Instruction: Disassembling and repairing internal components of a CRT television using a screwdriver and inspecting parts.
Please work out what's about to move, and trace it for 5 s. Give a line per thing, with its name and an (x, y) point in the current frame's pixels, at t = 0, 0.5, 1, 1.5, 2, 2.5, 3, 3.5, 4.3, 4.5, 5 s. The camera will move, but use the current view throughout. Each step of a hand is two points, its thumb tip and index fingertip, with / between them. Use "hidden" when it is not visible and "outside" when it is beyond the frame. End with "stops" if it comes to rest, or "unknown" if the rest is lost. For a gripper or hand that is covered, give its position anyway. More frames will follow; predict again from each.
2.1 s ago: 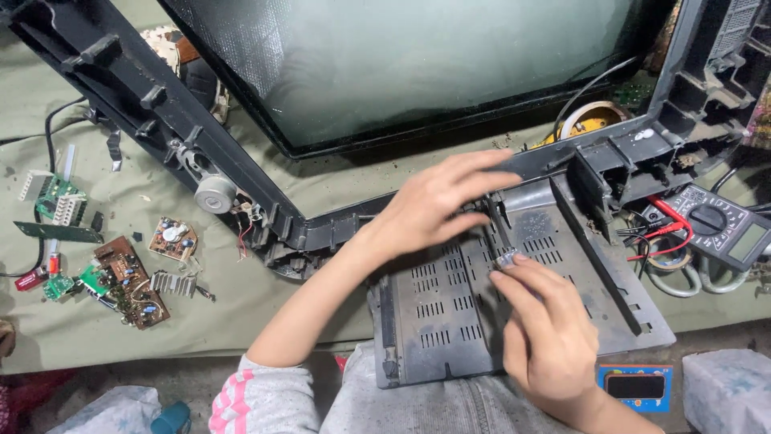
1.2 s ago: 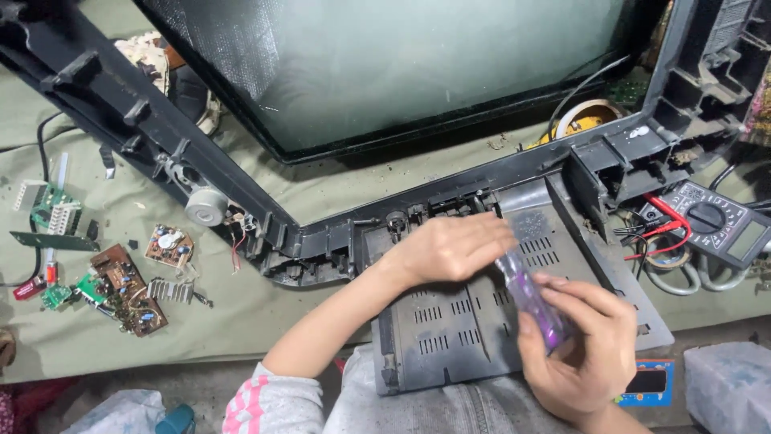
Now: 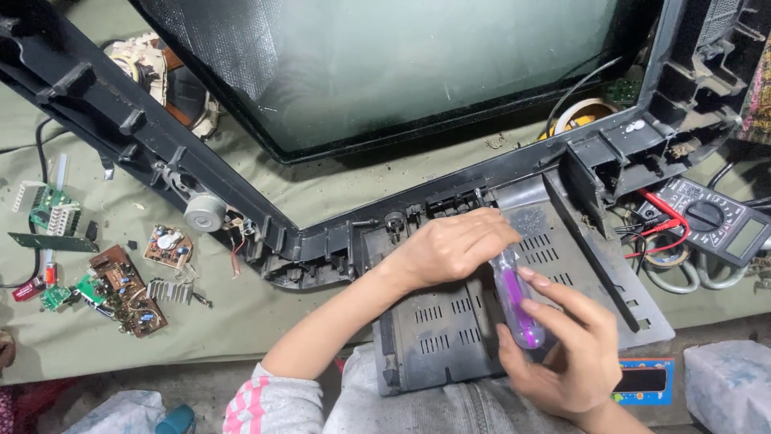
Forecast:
purple-handled screwdriver: (506, 268) (518, 265) (520, 263) (526, 265) (542, 295) (529, 302) (532, 292) (522, 293) (510, 288) (501, 292) (499, 281)
left hand: (502, 240)/(515, 238) (509, 240)/(520, 234) (511, 239)/(520, 232) (508, 236)/(529, 238) (545, 303)/(563, 282) (532, 296)/(541, 279) (537, 291)/(549, 269) (525, 290)/(538, 275) (517, 288)/(534, 275) (513, 282)/(520, 272) (517, 286)/(490, 267)
right hand: (503, 326)/(526, 304) (499, 325)/(565, 306) (517, 323)/(571, 310) (522, 325)/(566, 319) (522, 326)/(571, 324) (516, 338)/(544, 328) (518, 328)/(553, 320) (499, 327)/(548, 322) (532, 340)/(523, 325) (545, 337)/(508, 326) (490, 336)/(515, 316)

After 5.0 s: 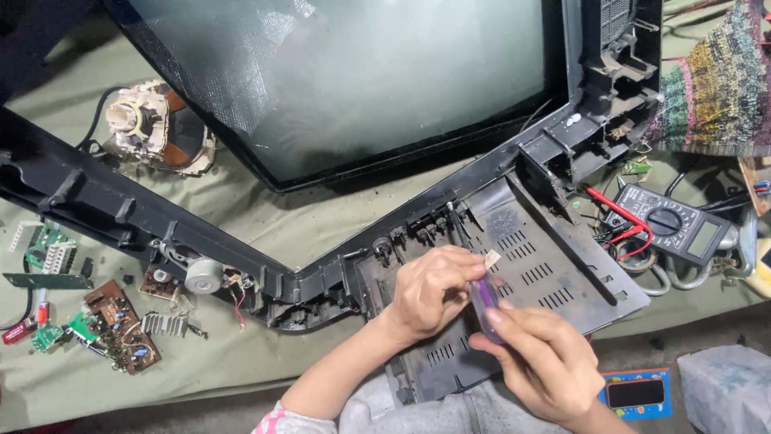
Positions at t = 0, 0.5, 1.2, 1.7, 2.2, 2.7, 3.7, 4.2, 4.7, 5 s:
purple-handled screwdriver: (479, 286) (488, 288) (489, 290) (492, 289) (481, 291) (487, 286) (501, 290) (509, 286) (490, 282) (490, 288)
left hand: (496, 289)/(470, 273) (478, 291)/(503, 278) (487, 289)/(496, 274) (489, 286)/(503, 277) (489, 289)/(485, 273) (482, 282)/(500, 266) (493, 287)/(526, 264) (504, 289)/(524, 267) (490, 272)/(495, 268) (486, 283)/(507, 276)
right hand: (476, 338)/(496, 316) (515, 340)/(479, 327) (489, 337)/(507, 307) (508, 333)/(492, 315) (471, 332)/(502, 309) (506, 332)/(489, 310) (536, 344)/(506, 315) (499, 324)/(555, 279) (498, 331)/(506, 304) (493, 329)/(502, 301)

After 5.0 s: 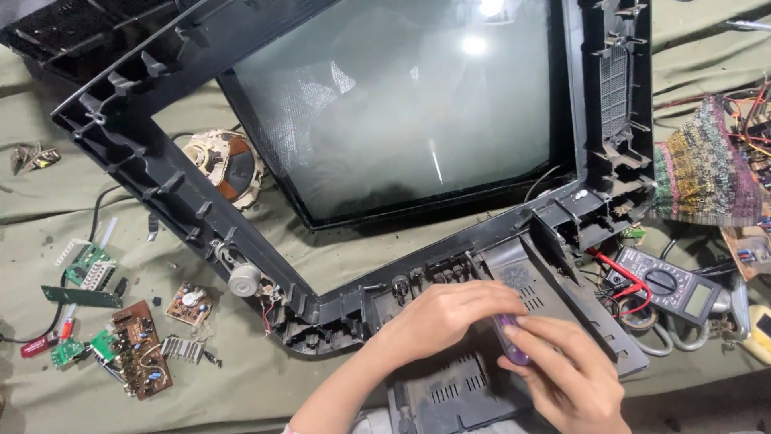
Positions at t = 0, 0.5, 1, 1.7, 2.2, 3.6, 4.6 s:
purple-handled screwdriver: (501, 317) (497, 317) (487, 321) (507, 314) (484, 315) (482, 314) (171, 323)
left hand: (497, 312)/(516, 308) (500, 318)/(498, 305) (501, 332)/(527, 306) (509, 312)/(524, 299) (490, 322)/(521, 299) (483, 307)/(488, 297) (184, 326)/(162, 310)
right hand: (503, 355)/(511, 328) (474, 369)/(515, 324) (497, 359)/(482, 337) (500, 339)/(536, 325) (506, 361)/(471, 352) (511, 358)/(471, 351) (547, 348)/(541, 336)

